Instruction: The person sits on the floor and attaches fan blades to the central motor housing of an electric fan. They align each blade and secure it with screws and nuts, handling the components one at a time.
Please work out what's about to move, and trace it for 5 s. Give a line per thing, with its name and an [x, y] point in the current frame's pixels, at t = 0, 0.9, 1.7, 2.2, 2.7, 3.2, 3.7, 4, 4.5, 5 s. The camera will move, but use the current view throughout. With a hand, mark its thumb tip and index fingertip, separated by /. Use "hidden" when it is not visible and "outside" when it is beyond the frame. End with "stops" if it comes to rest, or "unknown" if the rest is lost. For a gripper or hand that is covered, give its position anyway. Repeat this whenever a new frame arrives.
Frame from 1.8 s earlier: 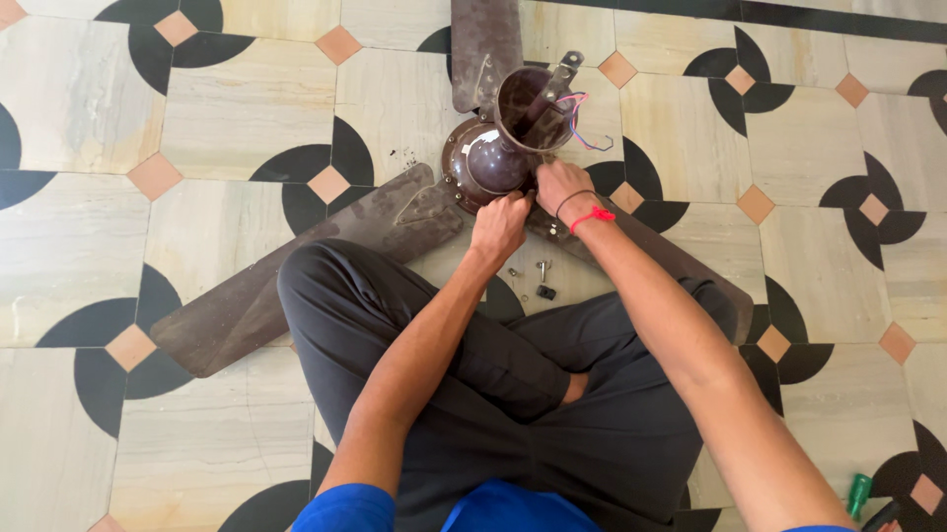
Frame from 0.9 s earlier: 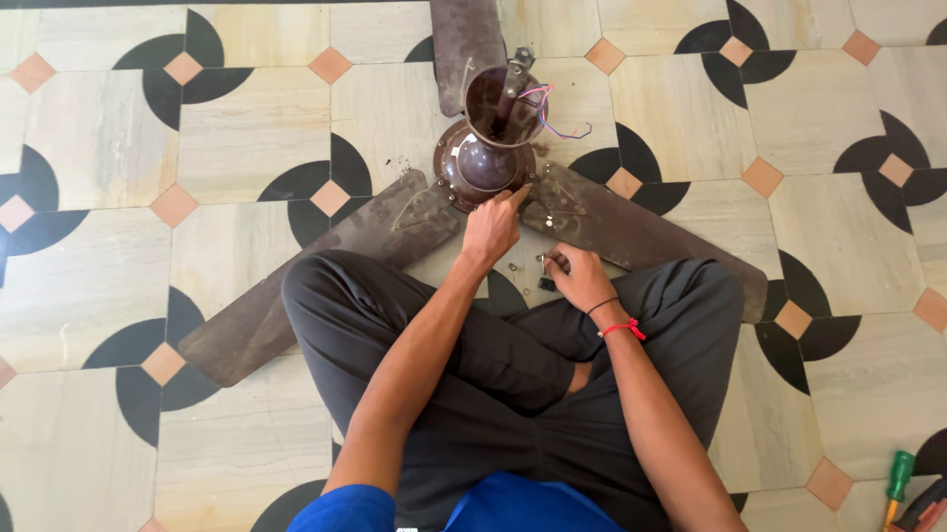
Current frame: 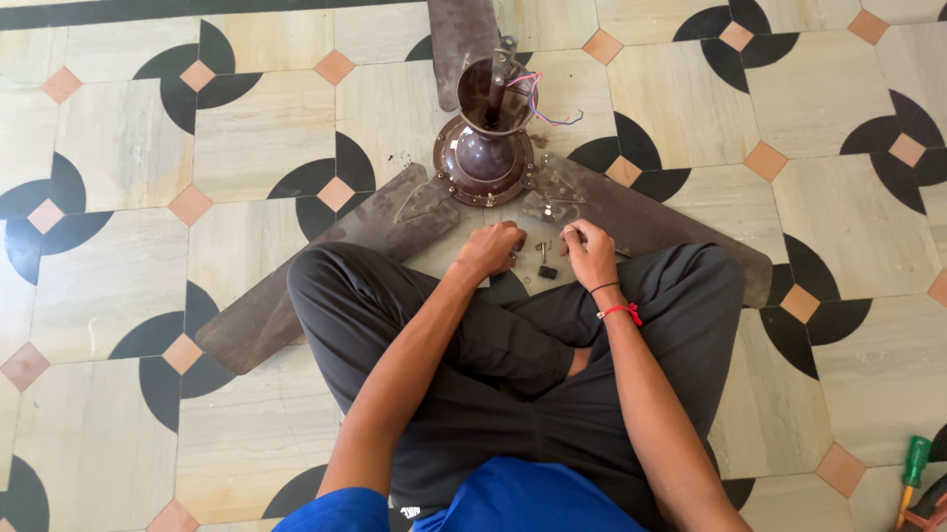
left hand: [509, 258]/[516, 247] [524, 239]/[524, 231] [526, 248]/[527, 247] [522, 254]/[520, 247] [522, 255]/[519, 248] [526, 246]/[522, 241] [488, 166]/[461, 123] [491, 158]/[474, 127] [490, 153]/[481, 129] [490, 150]/[482, 132]
right hand: [567, 228]/[563, 237] [543, 252]/[547, 239] [538, 255]/[538, 246] [539, 257]/[541, 249] stops

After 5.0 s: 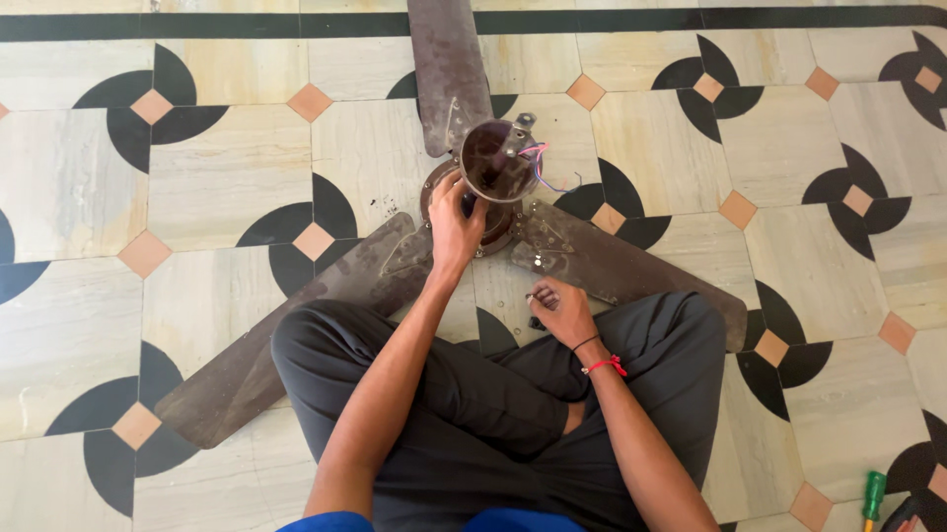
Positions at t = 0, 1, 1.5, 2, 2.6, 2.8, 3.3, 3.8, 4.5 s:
right hand: [533, 300]/[533, 294] [522, 237]/[520, 225] [519, 238]/[515, 227] [526, 234]/[523, 229] [529, 236]/[521, 228] [534, 238]/[524, 229] [531, 236]/[533, 228] stops

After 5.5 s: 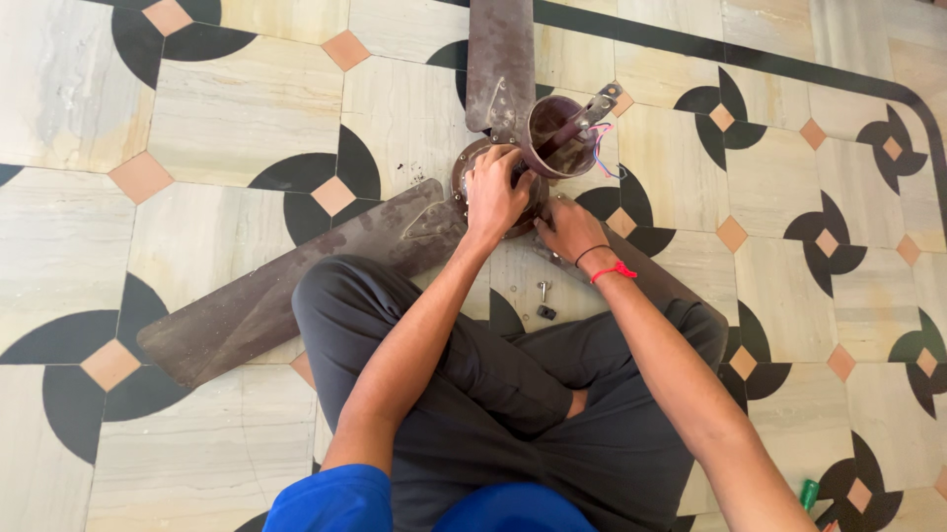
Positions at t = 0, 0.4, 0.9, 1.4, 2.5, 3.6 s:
right hand: [539, 223]/[550, 218] [535, 216]/[543, 218] [532, 219]/[543, 218] [531, 211]/[538, 220] [533, 227]/[539, 220] [529, 223]/[529, 225]

